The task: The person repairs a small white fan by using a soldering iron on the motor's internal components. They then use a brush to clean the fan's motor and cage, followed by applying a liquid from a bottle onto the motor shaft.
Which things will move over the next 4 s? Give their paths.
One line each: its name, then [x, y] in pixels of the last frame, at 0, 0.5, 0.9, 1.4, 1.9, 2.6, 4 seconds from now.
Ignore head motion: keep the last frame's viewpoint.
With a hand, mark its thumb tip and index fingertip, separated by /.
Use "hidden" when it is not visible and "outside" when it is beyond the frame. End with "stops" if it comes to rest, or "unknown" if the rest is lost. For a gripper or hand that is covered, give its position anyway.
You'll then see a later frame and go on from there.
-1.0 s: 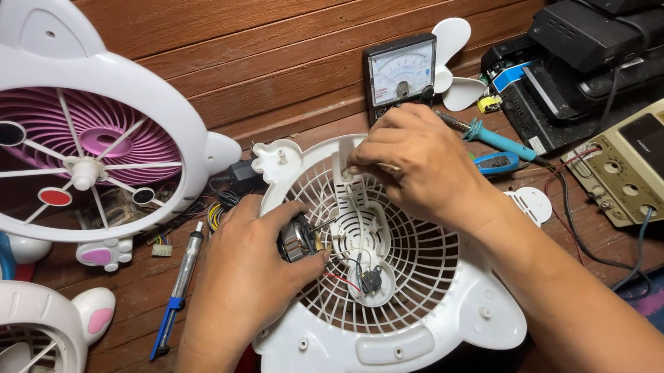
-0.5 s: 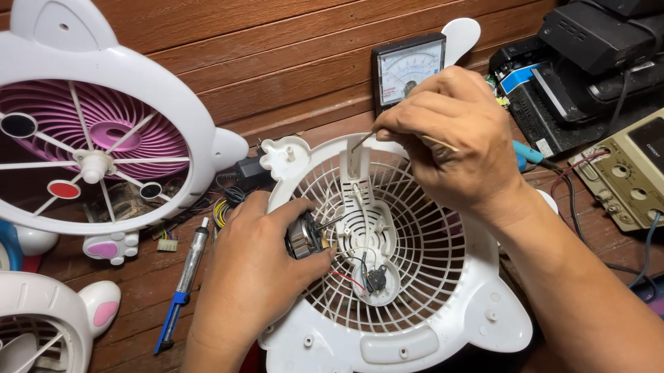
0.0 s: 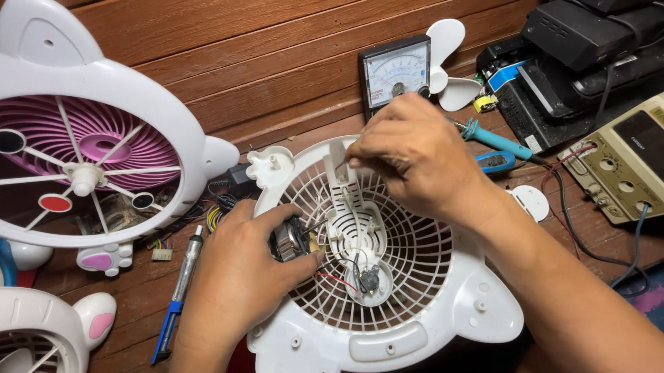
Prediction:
thin wooden-handled brush: [380, 159] [385, 133] [387, 138] [383, 147] [381, 140] [378, 153] [369, 173]
right hand: [356, 150]/[357, 144] [363, 142]/[356, 145] [365, 142]/[355, 144] [357, 148]/[353, 149] [358, 138]/[359, 142] [357, 148]/[355, 148] [341, 162]/[350, 158]

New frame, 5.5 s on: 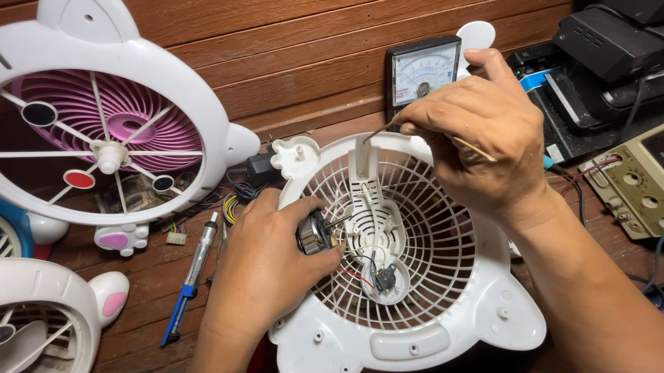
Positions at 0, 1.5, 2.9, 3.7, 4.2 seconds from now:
thin wooden-handled brush: [431, 132] [401, 160] [399, 156] [406, 169] [407, 171]
small metal fan motor: [314, 233] [319, 233] [306, 233] [320, 251] [320, 251]
left hand: [336, 250]/[325, 201] [339, 251]/[324, 201] [333, 253]/[317, 204] [344, 335]/[304, 270] [187, 307]/[134, 331]
right hand: [395, 127]/[390, 135] [385, 142]/[381, 146] [382, 146]/[380, 145] [410, 161]/[386, 159] [405, 167]/[388, 163]

